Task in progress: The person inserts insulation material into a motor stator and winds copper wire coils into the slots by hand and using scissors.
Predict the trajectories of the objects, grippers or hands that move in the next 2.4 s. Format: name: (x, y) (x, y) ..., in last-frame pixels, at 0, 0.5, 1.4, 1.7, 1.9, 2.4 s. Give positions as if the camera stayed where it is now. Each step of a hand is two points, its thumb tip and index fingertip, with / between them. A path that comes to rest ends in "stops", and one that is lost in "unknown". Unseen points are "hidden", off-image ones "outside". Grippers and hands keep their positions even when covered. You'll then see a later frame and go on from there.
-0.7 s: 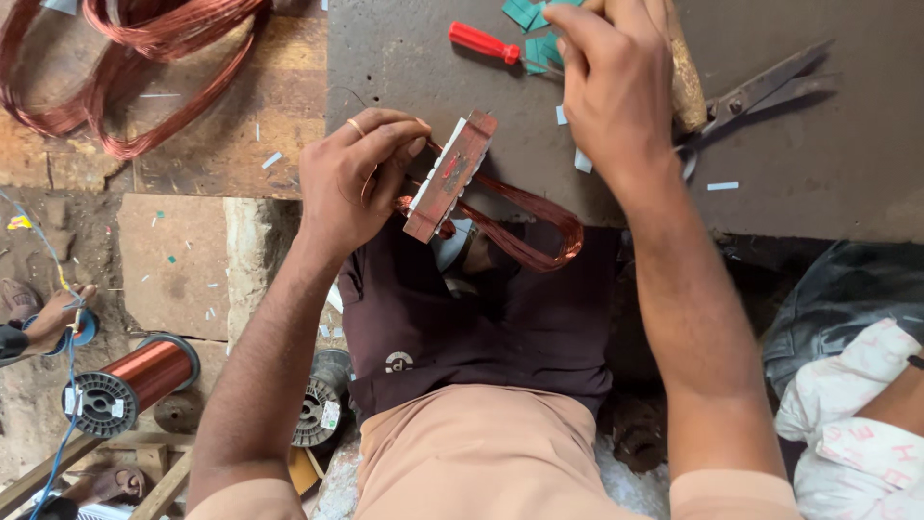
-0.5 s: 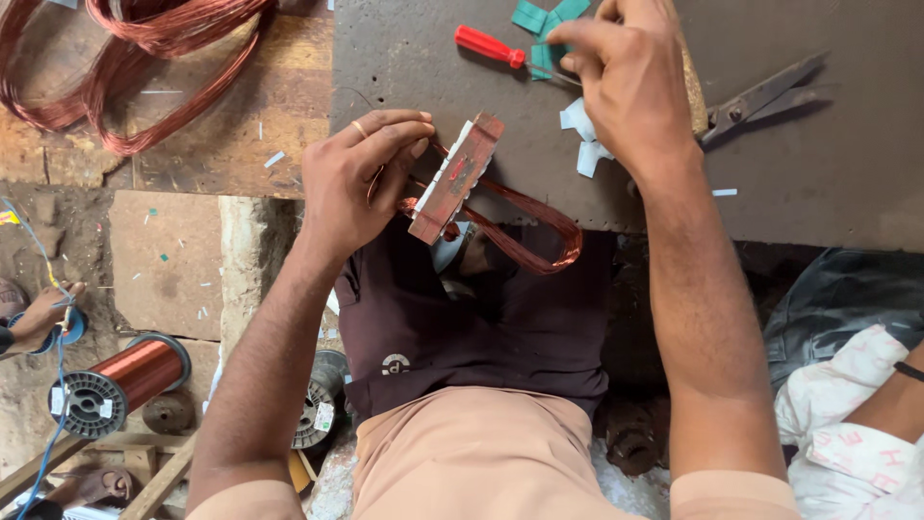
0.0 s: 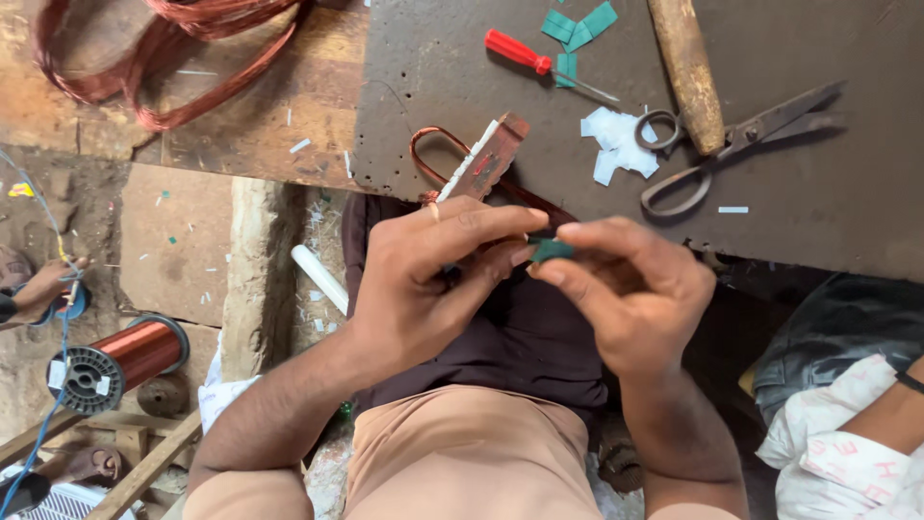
small green insulation piece: (550, 250) (523, 276) hidden hidden hidden hidden
left hand: (520, 259)/(527, 221) (473, 281)/(471, 263) (418, 185)/(443, 168) (422, 185)/(443, 171) (427, 183)/(443, 169) (431, 133)/(431, 117)
right hand: (552, 262)/(571, 231) (525, 275)/(545, 256) (481, 213)/(493, 199) (487, 225)/(482, 205) (496, 235)/(486, 207) (584, 253)/(567, 245)

